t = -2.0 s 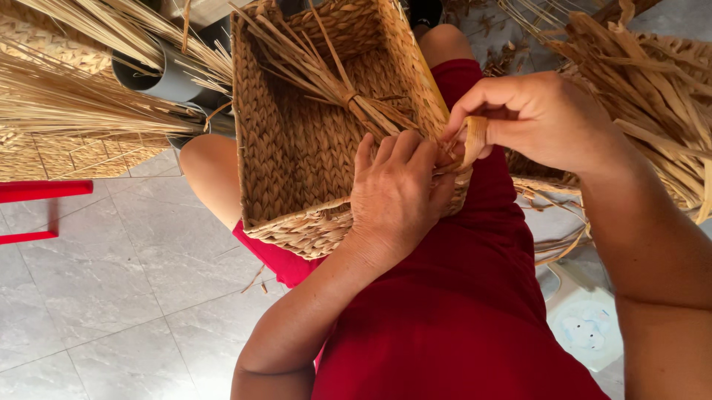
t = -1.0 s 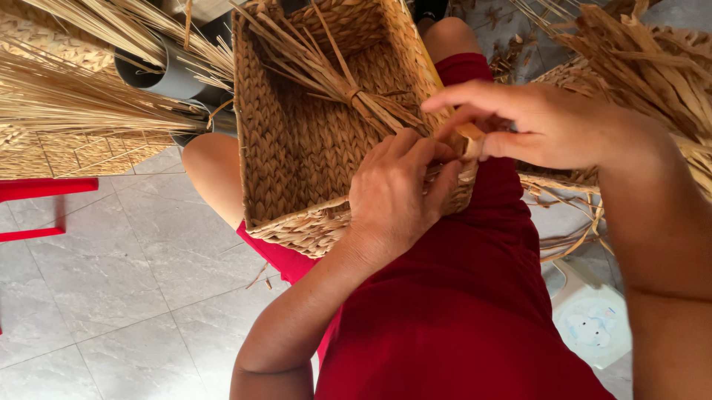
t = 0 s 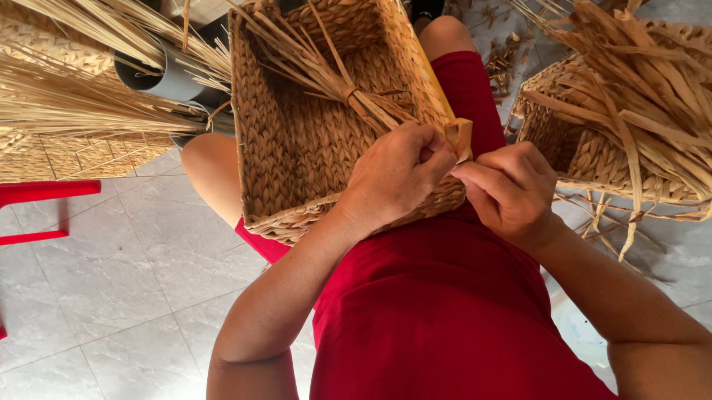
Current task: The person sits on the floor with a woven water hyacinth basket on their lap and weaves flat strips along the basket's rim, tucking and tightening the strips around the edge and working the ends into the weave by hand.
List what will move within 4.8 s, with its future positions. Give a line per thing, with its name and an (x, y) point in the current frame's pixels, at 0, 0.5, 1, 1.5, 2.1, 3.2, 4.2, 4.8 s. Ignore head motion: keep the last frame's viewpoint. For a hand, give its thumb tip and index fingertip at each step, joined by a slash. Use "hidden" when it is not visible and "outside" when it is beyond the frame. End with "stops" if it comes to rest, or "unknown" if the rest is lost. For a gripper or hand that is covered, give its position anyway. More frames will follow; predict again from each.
rectangular woven basket: (338, 122) (337, 119) (338, 119) (340, 120) (342, 115) (327, 92) (352, 70) (349, 61)
short flat hyacinth strip: (459, 139) (455, 138) (480, 186) (504, 171) (435, 90) (334, 128) (286, 123) (271, 133)
left hand: (449, 155)/(440, 163) (442, 152)/(435, 162) (447, 156)/(436, 148) (447, 175)/(437, 159) (429, 167)/(435, 145) (238, 153)/(256, 158) (268, 162)/(270, 159) (276, 162)/(264, 153)
right hand: (463, 169)/(460, 164) (444, 167)/(461, 165) (526, 186)/(525, 158) (543, 170)/(512, 194) (444, 79)/(429, 98) (341, 87)/(338, 96) (348, 44)/(345, 63) (302, 135)/(297, 132)

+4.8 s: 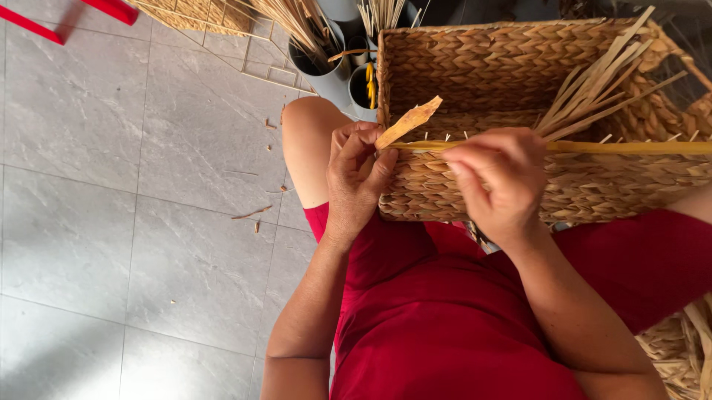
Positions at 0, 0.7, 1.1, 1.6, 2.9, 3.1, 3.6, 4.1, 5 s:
short flat hyacinth strip: (407, 122) (404, 117) (399, 124) (386, 130) (399, 164) (400, 174) (398, 181) (395, 191) (399, 135)
left hand: (392, 151)/(385, 136) (402, 156)/(390, 141) (397, 156)/(390, 144) (399, 160)/(379, 144) (399, 184)/(395, 178) (388, 193)/(379, 180) (382, 162)/(378, 147) (388, 164)/(391, 147) (404, 162)/(393, 144)
right hand: (450, 155)/(452, 152) (411, 115)/(405, 94) (415, 122)/(410, 110) (399, 125)/(391, 117) (406, 126)/(401, 110) (420, 171)/(410, 158) (400, 198)/(399, 196) (395, 212)/(396, 210) (408, 124)/(398, 113)

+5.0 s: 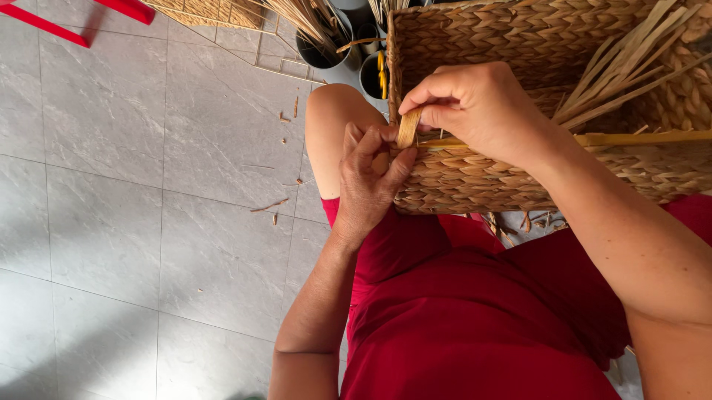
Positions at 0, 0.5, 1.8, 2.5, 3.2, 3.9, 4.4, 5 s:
short flat hyacinth strip: (408, 124) (405, 134) (400, 141) (412, 133) (415, 130) stops
left hand: (415, 152)/(403, 134) (408, 153)/(396, 137) (192, 202)/(119, 179) (407, 141)/(393, 125) (411, 133)/(406, 118) (413, 137)/(405, 127) (412, 137)/(408, 144) (413, 133)/(410, 140)
right hand: (418, 112)/(407, 102) (412, 125)/(404, 118) (409, 137)/(405, 140) (429, 125)/(430, 102) (422, 146)/(429, 155) (417, 151)/(428, 152) (423, 148)/(433, 156) (425, 152)/(433, 159)

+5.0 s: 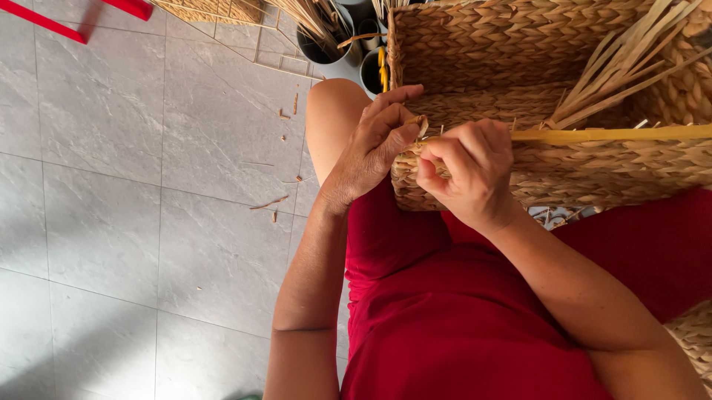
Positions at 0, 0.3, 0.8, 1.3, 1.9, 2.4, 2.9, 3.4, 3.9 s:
short flat hyacinth strip: (419, 128) (420, 134) (418, 135) (418, 144) (442, 166) (425, 132) (416, 128) (410, 136) (407, 134)
left hand: (414, 129)/(410, 137) (415, 131)/(413, 141) (413, 127)/(409, 135) (414, 126)/(413, 136) (413, 151)/(419, 140) (418, 158)/(422, 142) (415, 142)/(419, 139) (425, 154)/(417, 143) (422, 153)/(411, 138)
right hand: (426, 148)/(434, 155) (421, 153)/(434, 152) (427, 157)/(437, 163) (417, 165)/(426, 162) (455, 188)/(466, 186) (427, 112)/(442, 114) (423, 116)/(420, 110) (418, 120)/(412, 114) (414, 119)/(413, 114)

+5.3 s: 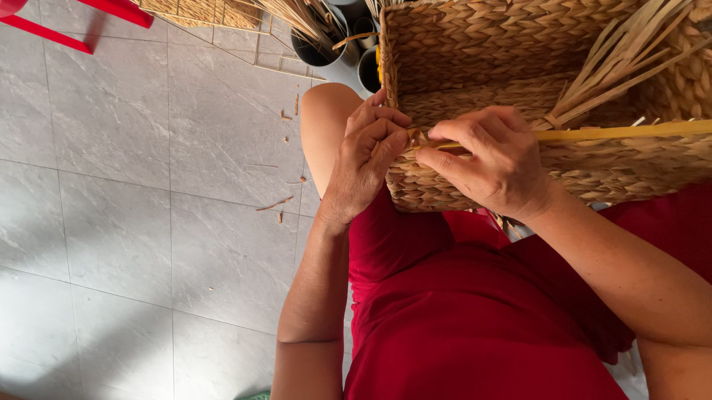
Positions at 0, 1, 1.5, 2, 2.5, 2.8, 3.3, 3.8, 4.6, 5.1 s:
rectangular woven basket: (548, 103) (550, 104) (550, 105) (531, 99) (521, 102) (521, 103) (520, 105) (568, 104) stops
tied bundle of dried strips: (605, 76) (605, 76) (605, 76) (605, 76) (605, 76) (567, 78) (582, 61) (643, 29) (593, 39) (553, 55)
left hand: (404, 136)/(407, 143) (400, 153)/(416, 137) (395, 144)/(393, 143) (376, 136)/(375, 139) (559, 75)/(562, 62) (599, 56)/(585, 48) (616, 8)/(601, 9) (613, 52)/(622, 32) (521, 94)/(522, 72) (505, 40)/outside
right hand: (429, 160)/(422, 155) (419, 128)/(429, 131) (443, 138)/(453, 133) outside outside (711, 108)/outside (709, 104)/(711, 86) (657, 116)/outside outside outside

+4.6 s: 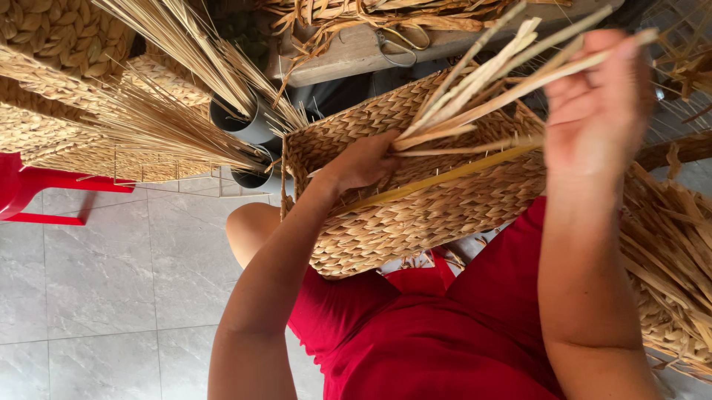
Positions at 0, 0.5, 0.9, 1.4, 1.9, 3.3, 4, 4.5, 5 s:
tied bundle of dried strips: (439, 117) (408, 135) (369, 157) stops
long pale hyacinth strip: (534, 84) (624, 81) (548, 136) (449, 207) (430, 200) (403, 232) (310, 136) (327, 134) (331, 148)
left hand: (411, 164)/(408, 149) (376, 134)/(369, 107) (274, 219)/(279, 207) (319, 223)/(318, 211) (326, 223)/(327, 213) (332, 216)/(325, 211) (335, 216)/(331, 216) (332, 218)/(328, 215) (330, 219)/(325, 219)
right hand: (636, 47)/(598, 48) (647, 87)/(636, 88) (539, 133)/(547, 127) (360, 212)/(359, 205) (346, 215)/(348, 211) (367, 232)/(362, 221) (297, 104)/(301, 116) unknown

